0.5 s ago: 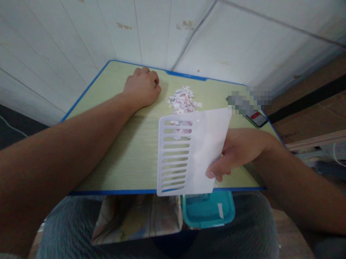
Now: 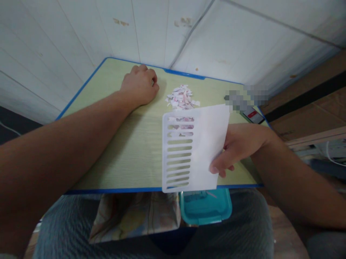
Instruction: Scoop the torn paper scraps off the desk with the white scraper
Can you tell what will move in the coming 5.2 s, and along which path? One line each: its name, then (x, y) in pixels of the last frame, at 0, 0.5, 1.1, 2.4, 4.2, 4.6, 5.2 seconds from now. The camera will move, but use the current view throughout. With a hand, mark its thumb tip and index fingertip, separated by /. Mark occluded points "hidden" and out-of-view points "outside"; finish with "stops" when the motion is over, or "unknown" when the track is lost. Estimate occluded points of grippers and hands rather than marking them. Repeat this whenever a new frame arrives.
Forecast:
white slotted plastic scraper: (195, 148) (219, 90) (212, 98) (189, 148) hidden (202, 111) (190, 130)
pile of torn paper scraps: (182, 109) (181, 109) (180, 108) (180, 108) hidden (175, 111) (175, 111)
white paper scrap: hidden (174, 135) (177, 147) (205, 198) hidden hidden hidden
right hand: (210, 174)/(217, 175) (193, 125)/(203, 134) (187, 133)/(196, 140) (206, 172)/(213, 177) unknown

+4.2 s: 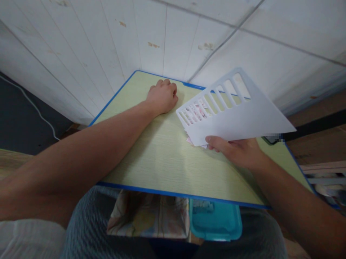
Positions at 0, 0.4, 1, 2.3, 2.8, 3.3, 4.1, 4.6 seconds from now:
white slotted plastic scraper: hidden (219, 125) (206, 140) (243, 106) (238, 109) (233, 111) (228, 114) (216, 129)
left hand: (174, 96)/(175, 96) (174, 96)/(177, 96) (174, 95)/(178, 95) (175, 97)/(179, 95) (178, 98)/(181, 94) (183, 99)/(185, 93) (175, 95)/(178, 96) (174, 95)/(177, 94)

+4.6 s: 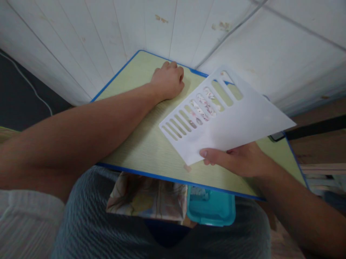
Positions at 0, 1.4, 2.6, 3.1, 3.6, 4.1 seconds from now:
white slotted plastic scraper: (223, 118) (240, 105) (240, 101) (218, 127) (225, 116) (229, 110)
right hand: (198, 151)/(208, 162) (206, 137)/(216, 149) (201, 132)/(215, 144) (211, 158)/(223, 164) (208, 148)/(221, 153) (206, 142)/(218, 149)

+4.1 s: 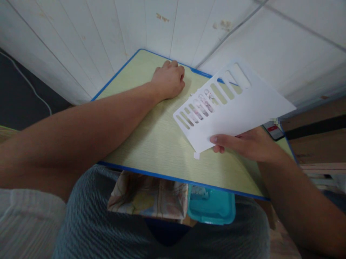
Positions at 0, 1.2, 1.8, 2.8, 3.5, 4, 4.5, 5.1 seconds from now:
white slotted plastic scraper: (230, 109) (208, 136) (225, 109) (231, 111) (219, 114) (220, 117) (207, 126) (201, 130)
right hand: (207, 141)/(219, 149) (212, 166)/(218, 165) (199, 136)/(207, 143) (197, 137)/(207, 148) (189, 140)/(199, 153) (190, 144)/(205, 159) (188, 157)/(204, 170) (185, 161)/(189, 170)

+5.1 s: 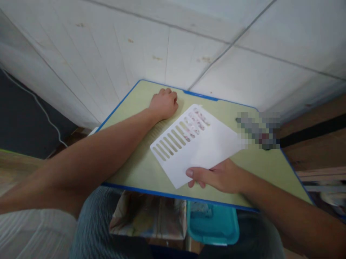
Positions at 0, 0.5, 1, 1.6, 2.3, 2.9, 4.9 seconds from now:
white slotted plastic scraper: (195, 145) (201, 133) (246, 119) (234, 125) (235, 125) (240, 122) (236, 120)
right hand: (182, 176)/(187, 185) (187, 157)/(192, 163) (212, 132)/(214, 147) (204, 140)/(213, 152) (203, 140)/(213, 155) (208, 135)/(220, 153) (209, 134)/(216, 147)

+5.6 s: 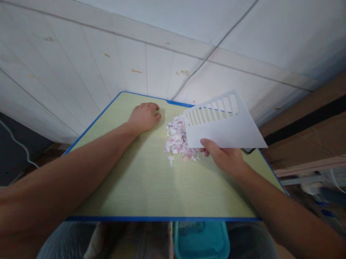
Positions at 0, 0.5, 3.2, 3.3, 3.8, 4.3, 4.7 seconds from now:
white slotted plastic scraper: (224, 125) (225, 128) (195, 164) (198, 159) (218, 128) (207, 129) (217, 125)
left hand: (157, 114)/(158, 111) (158, 114)/(160, 111) (161, 114)/(162, 110) (162, 114)/(164, 111) (159, 113)/(162, 108) (170, 112)/(163, 107) (161, 113)/(162, 109)
right hand: (199, 140)/(205, 152) (199, 146)/(207, 159) (177, 201)/(184, 212) (180, 193)/(190, 210) (194, 149)/(207, 163) (186, 151)/(200, 165) (195, 147)/(203, 158)

